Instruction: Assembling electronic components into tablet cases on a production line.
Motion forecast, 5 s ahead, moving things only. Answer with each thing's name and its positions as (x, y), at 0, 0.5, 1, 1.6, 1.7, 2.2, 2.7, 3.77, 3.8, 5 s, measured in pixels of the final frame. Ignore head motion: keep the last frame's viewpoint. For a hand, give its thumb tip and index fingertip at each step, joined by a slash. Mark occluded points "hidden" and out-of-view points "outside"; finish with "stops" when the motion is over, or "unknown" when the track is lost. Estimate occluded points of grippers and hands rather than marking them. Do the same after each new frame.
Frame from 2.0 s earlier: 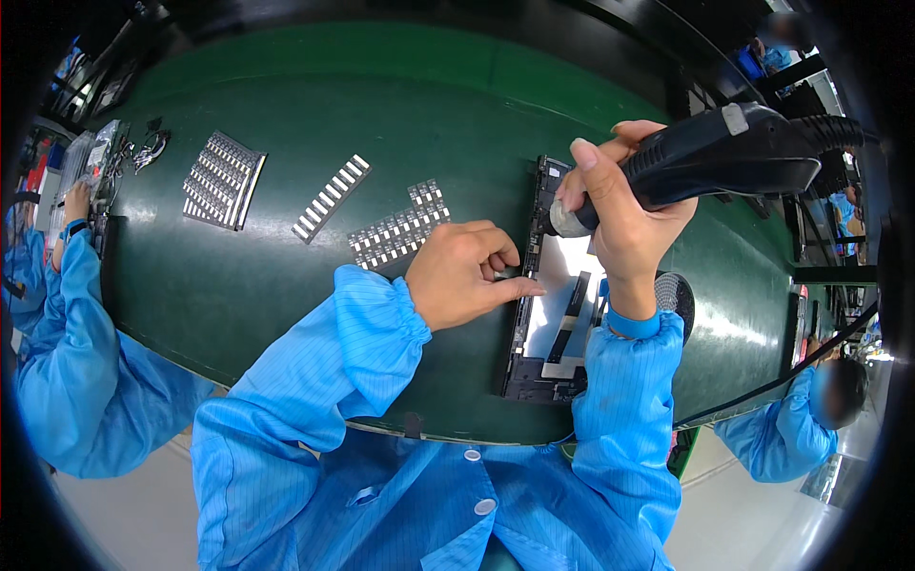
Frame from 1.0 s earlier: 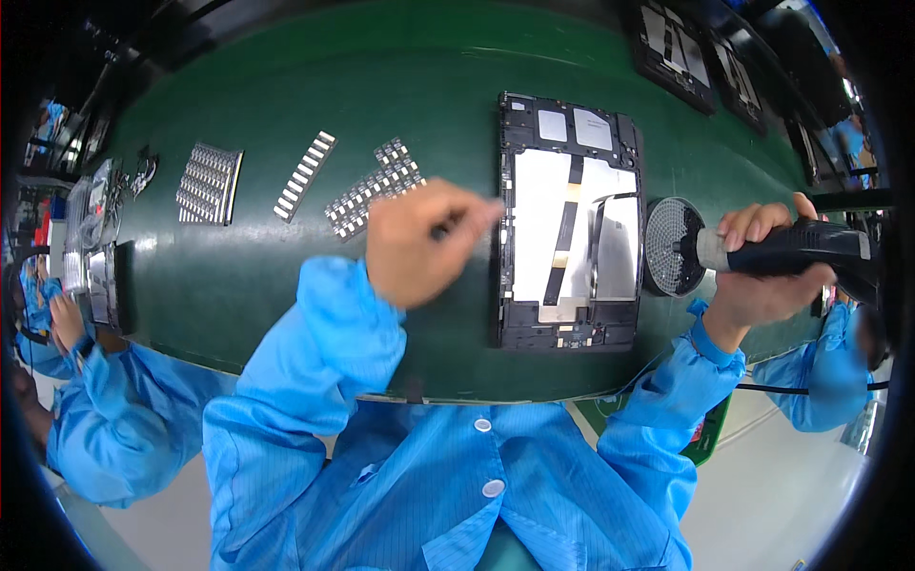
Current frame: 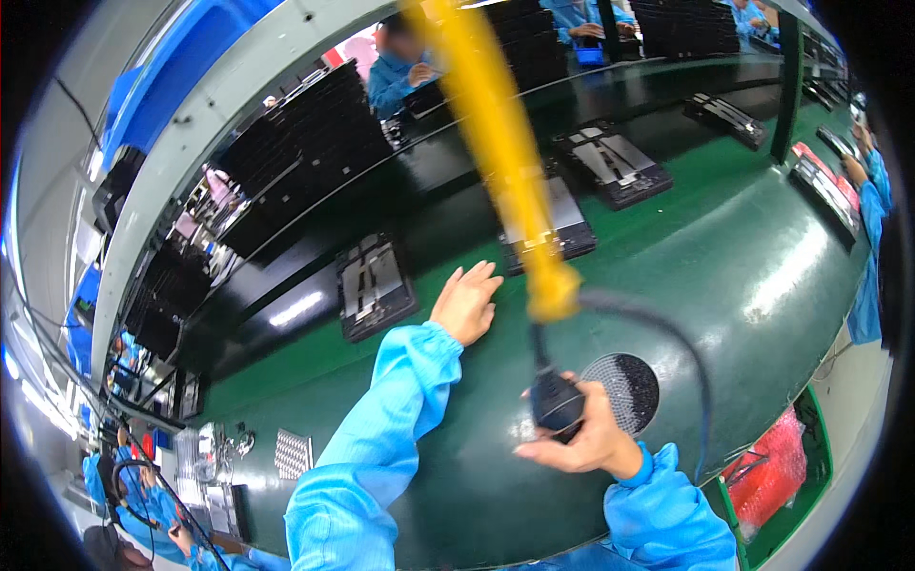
black electric screwdriver: (556, 404) (516, 423) (599, 376) (616, 398) (613, 400) (641, 379) (646, 385) (655, 312) (654, 311) (579, 383)
open black tablet case: (546, 217) (504, 203) (483, 337) (502, 435) stops
left hand: (482, 310)/(490, 278) (472, 251)/(481, 217) (468, 422)/(475, 379) (413, 475)/(410, 465) (388, 449)/(384, 441) (402, 433)/(392, 423) (439, 437)/(429, 436) (484, 445)/(484, 441) (485, 446)/(485, 441) (451, 432)/(452, 427)
right hand: (516, 455)/(528, 403) (505, 459)/(512, 408) (540, 422)/(553, 384) (592, 423)/(602, 337) (582, 427)/(595, 344) (574, 428)/(594, 361) (561, 439)/(591, 365) (586, 335)/(607, 312) (587, 333)/(607, 312) (519, 381)/(542, 336)

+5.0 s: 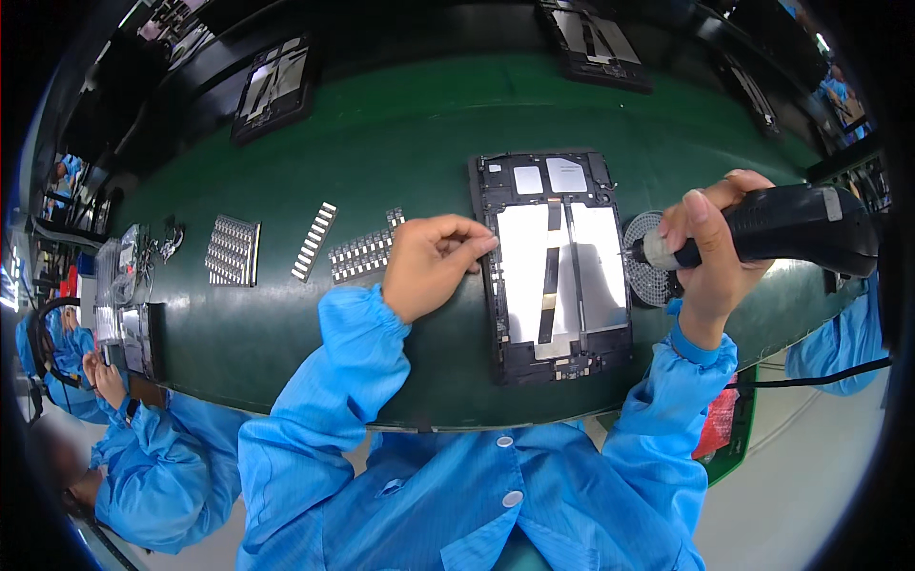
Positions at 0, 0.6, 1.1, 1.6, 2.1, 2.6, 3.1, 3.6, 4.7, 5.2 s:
black electric screwdriver: (765, 228) (664, 159) (620, 136) (599, 130) (587, 122) (580, 168) (774, 239) (764, 230) (768, 220) (768, 223)
sheet of small metal brackets: (366, 251) (366, 251) (366, 251) (366, 251) (366, 251) (366, 251) (392, 246) (380, 244) (342, 251) (342, 251)
left hand: (488, 241)/(488, 236) (500, 232)/(497, 234) (505, 230)/(499, 236) (501, 233)/(492, 232) (499, 230)/(489, 233) (485, 237)/(482, 236) (399, 233)/(383, 207) (404, 221)/(393, 210) (455, 232)/(454, 220) (456, 230)/(454, 217)
right hand: (692, 196)/(734, 163) (527, 186)/(563, 126) (492, 175)/(522, 130) (479, 168)/(504, 131) (471, 170)/(495, 127) (470, 199)/(506, 154) (703, 218)/(736, 180) (701, 216)/(732, 183) (697, 202)/(717, 191) (688, 209)/(710, 194)

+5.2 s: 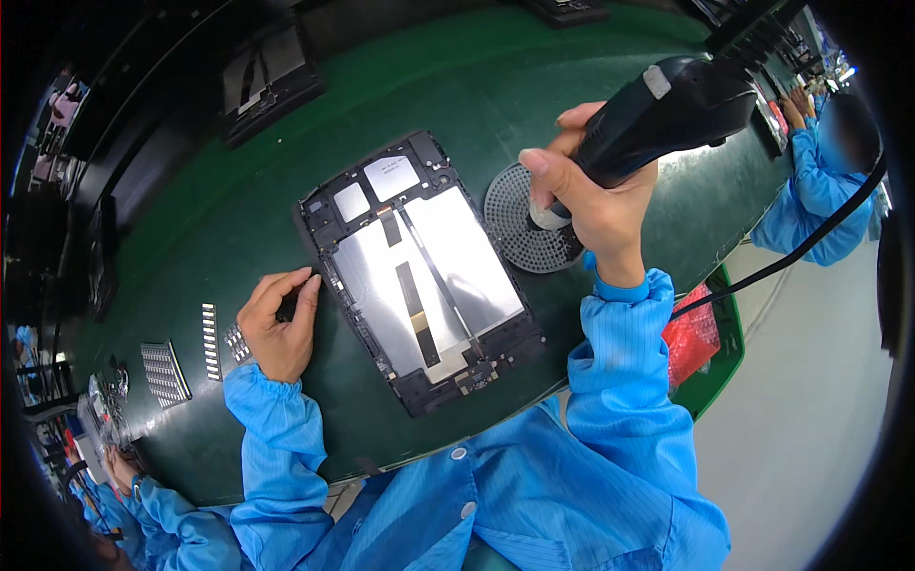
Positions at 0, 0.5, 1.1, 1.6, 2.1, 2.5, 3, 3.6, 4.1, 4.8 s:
black electric screwdriver: (650, 126) (642, 131) (383, 139) (278, 134) (295, 158) (316, 166) (582, 176) (495, 208) (435, 219) (449, 186)
open black tablet case: (420, 273) (420, 273) (420, 273) (420, 273) (420, 273) (420, 273) (432, 267) (317, 66) (235, 126) (235, 126)
open black tablet case: (269, 79) (269, 79) (269, 79) (269, 79) (269, 79) (269, 79) (269, 79) (269, 79) (184, 129) (175, 175)
left hand: (311, 282)/(304, 270) (316, 281)/(310, 269) (290, 280)/(282, 271) (297, 278)/(289, 268) (291, 279)/(286, 269) (272, 283)/(279, 264) (450, 403)/(442, 376) (278, 140)/(270, 111) (173, 210)/(173, 172) (129, 276)/(112, 237)
right hand: (528, 157)/(555, 123) (523, 165)/(550, 132) (278, 219)/(296, 130) (239, 229)/(244, 182) (247, 252)/(248, 204) (255, 228)/(252, 165) (485, 164)/(530, 80) (395, 267)/(407, 219) (383, 263)/(426, 250) (401, 243)/(434, 216)

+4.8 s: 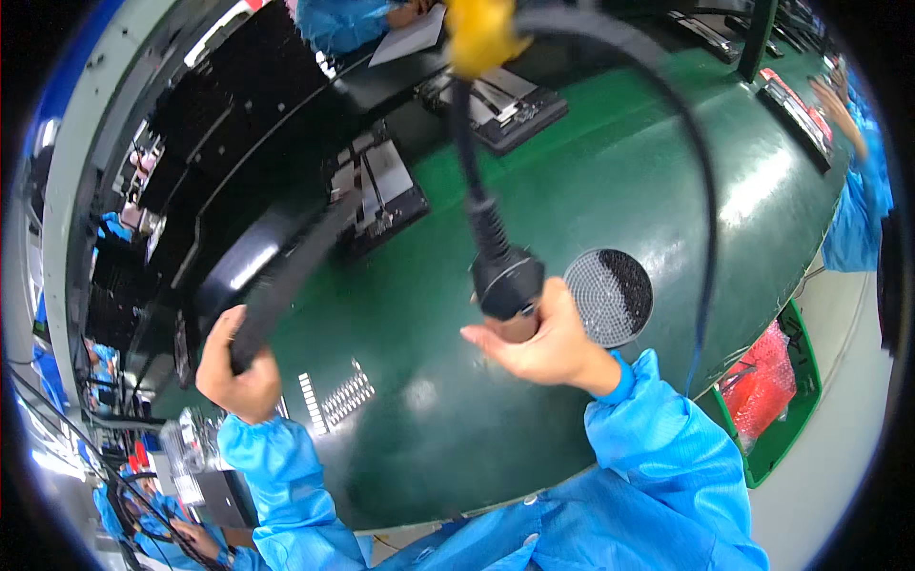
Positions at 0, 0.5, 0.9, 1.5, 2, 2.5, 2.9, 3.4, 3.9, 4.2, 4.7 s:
black electric screwdriver: (508, 285) (700, 226) (675, 222) (661, 224) (649, 279) (437, 302) (396, 294) (396, 309) (403, 312) (401, 323) (398, 329)
open black tablet case: (293, 274) (481, 357) (497, 360) stops
left hand: (251, 341)/(237, 311) (462, 430)/(434, 383) (460, 384)/(456, 356) (408, 375)/(406, 365) (433, 365)/(432, 360) (438, 355)/(431, 356) (440, 353)/(436, 360) (440, 351)/(438, 358) (443, 383)/(434, 363) (442, 381)/(438, 368) (441, 384)/(438, 369)
right hand: (472, 332)/(497, 310) (608, 252)/(631, 221) (585, 260)/(608, 231) (581, 261)/(602, 231) (576, 289)/(592, 230) (380, 352)/(380, 306) (360, 348)/(360, 315) (366, 361)/(360, 330) (368, 350)/(367, 311) (363, 358)/(361, 316) (360, 367)/(356, 324)

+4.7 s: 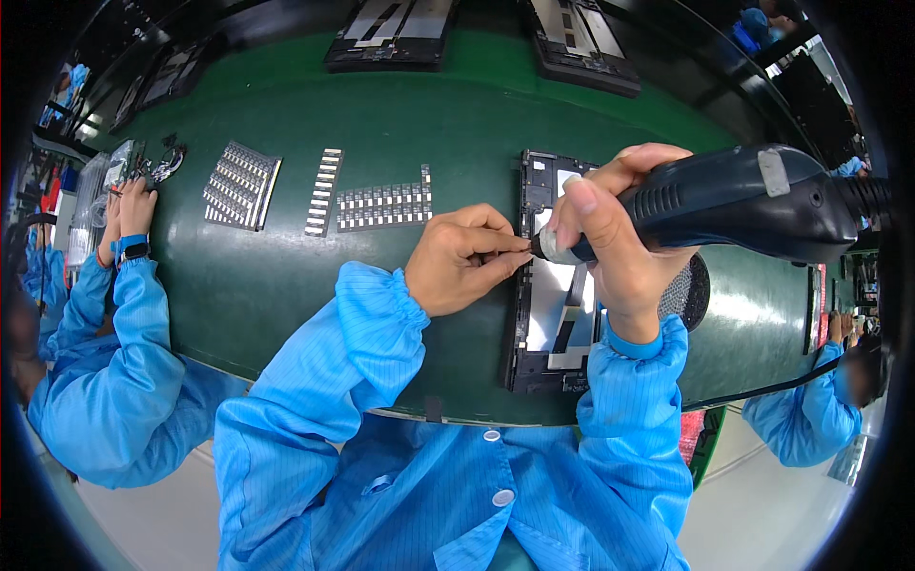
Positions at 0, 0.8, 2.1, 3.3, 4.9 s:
black electric screwdriver: (708, 204) (702, 207) (667, 141) (746, 264) (631, 215)
open black tablet case: (563, 276) (563, 276) (563, 276) (579, 264) (491, 24)
open black tablet case: (579, 40) (579, 40) (579, 40) (579, 40) outside
left hand: (519, 262)/(527, 245) (521, 261)/(522, 247) (524, 288)/(506, 260) (509, 377)/(530, 349) (377, 6)/outside
right hand: (566, 190)/(621, 147) (561, 191)/(611, 152) (555, 142)/(589, 117) (799, 305)/(708, 219) (649, 266)/(599, 227)

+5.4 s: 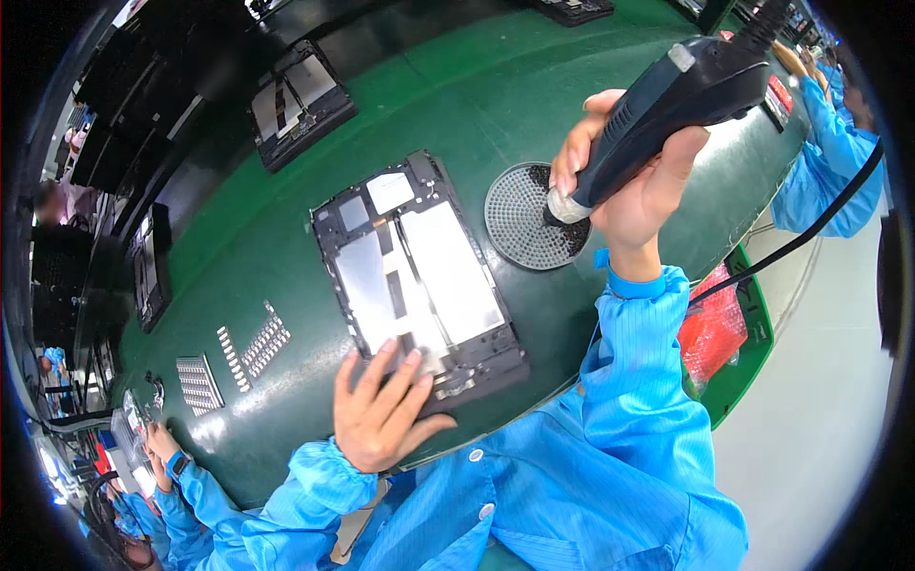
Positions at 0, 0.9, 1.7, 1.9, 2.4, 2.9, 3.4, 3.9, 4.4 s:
black electric screwdriver: (655, 121) (632, 132) (640, 168) (640, 166) (648, 163) (647, 162) (644, 162) (631, 194) (339, 218)
open black tablet case: (419, 283) (445, 275) (429, 287) stops
sheet of small metal brackets: (265, 344) (265, 344) (265, 344) (282, 334) (307, 328) (280, 341) stops
left hand: (430, 421)/(419, 376) (479, 398)/(469, 371) (306, 326)/(289, 307) (286, 312)/(270, 294) (302, 311)/(297, 303) (362, 290)/(360, 281) (364, 278)/(361, 271) (372, 274)/(327, 203) (403, 284)/(365, 215)
right hand: (714, 142)/(581, 98) (674, 159)/(561, 125) (718, 185)/(604, 119) (711, 187)/(598, 117) (715, 188)/(596, 122) (709, 189)/(589, 125) (710, 192)/(589, 124) (741, 235)/(566, 126) (382, 251)/(308, 224)

